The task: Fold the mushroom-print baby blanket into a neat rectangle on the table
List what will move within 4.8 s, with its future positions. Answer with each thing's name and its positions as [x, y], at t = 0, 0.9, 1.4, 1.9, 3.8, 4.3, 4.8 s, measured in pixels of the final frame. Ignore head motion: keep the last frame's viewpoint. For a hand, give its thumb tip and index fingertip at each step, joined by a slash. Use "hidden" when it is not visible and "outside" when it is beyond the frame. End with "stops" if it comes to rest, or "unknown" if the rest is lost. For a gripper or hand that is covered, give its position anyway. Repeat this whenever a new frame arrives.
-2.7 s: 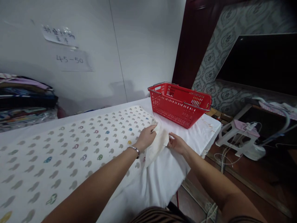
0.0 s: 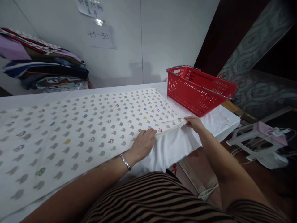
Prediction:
white mushroom-print baby blanket: [84, 129] [89, 127] [91, 127] [91, 127] [92, 128] [94, 131] [95, 130]
right hand: [186, 119]/[185, 118] [183, 116]/[183, 116] [185, 119]/[184, 117] [186, 118]/[186, 114] [138, 102]/[139, 98] [119, 99]/[121, 96] [145, 99]/[147, 96]

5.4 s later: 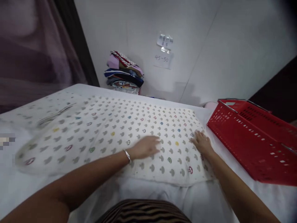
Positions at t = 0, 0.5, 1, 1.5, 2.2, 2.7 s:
white mushroom-print baby blanket: [128, 130] [133, 134] [125, 134] stops
left hand: [158, 153]/[159, 145] [118, 143]/[118, 135] [129, 176]/[130, 174] [133, 179]/[135, 175] [140, 174]/[143, 173] [137, 170]/[140, 172]
right hand: [193, 137]/[195, 132] [194, 146]/[195, 141] [156, 184]/[153, 179] [159, 176]/[157, 178] [158, 173]/[156, 172] [153, 179]/[150, 172]

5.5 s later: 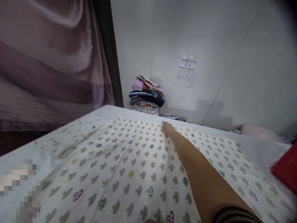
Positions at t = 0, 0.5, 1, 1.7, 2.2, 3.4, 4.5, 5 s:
white mushroom-print baby blanket: [151, 160] [154, 156] [147, 159] [146, 161] [150, 169] [150, 169] [153, 169] [155, 164]
right hand: [163, 126]/[163, 121] [161, 120]/[160, 119] [154, 149]/[153, 142] outside outside outside outside outside

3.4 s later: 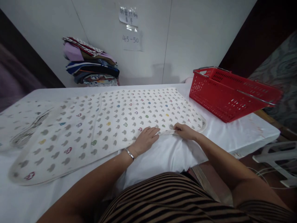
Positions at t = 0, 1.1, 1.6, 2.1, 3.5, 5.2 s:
white mushroom-print baby blanket: [116, 115] [118, 113] [120, 113] [119, 113] [119, 114] [122, 113]
right hand: [176, 132]/[174, 131] [174, 136]/[171, 135] [204, 118]/[205, 116] [199, 115]/[199, 116] [193, 108]/[193, 108] [197, 114]/[200, 114]

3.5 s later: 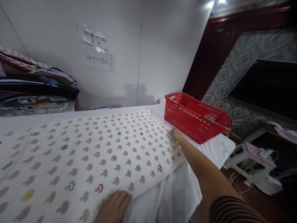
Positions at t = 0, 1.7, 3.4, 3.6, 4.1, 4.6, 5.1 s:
white mushroom-print baby blanket: [67, 161] [71, 164] [92, 164] [86, 163] [83, 167] [79, 172] [76, 183]
right hand: [171, 133]/[171, 133] [176, 140]/[179, 138] unknown

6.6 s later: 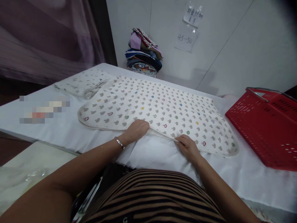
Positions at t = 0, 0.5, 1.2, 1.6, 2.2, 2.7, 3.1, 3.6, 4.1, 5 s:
left hand: [147, 128]/[147, 129] [148, 133]/[149, 134] [149, 134]/[152, 134] [151, 135]/[149, 138] [150, 134]/[150, 137] [152, 131]/[150, 134] [148, 137]/[149, 138] [147, 137]/[149, 139] [145, 137]/[146, 138] [97, 133]/[102, 130]
right hand: [178, 141]/[174, 140] [178, 142]/[174, 140] [179, 140]/[174, 139] [179, 140]/[175, 139] [178, 141]/[174, 141] [180, 140]/[176, 139] [177, 145]/[173, 145] [158, 141]/[155, 141] [150, 137]/[149, 139] [148, 140]/[148, 140]

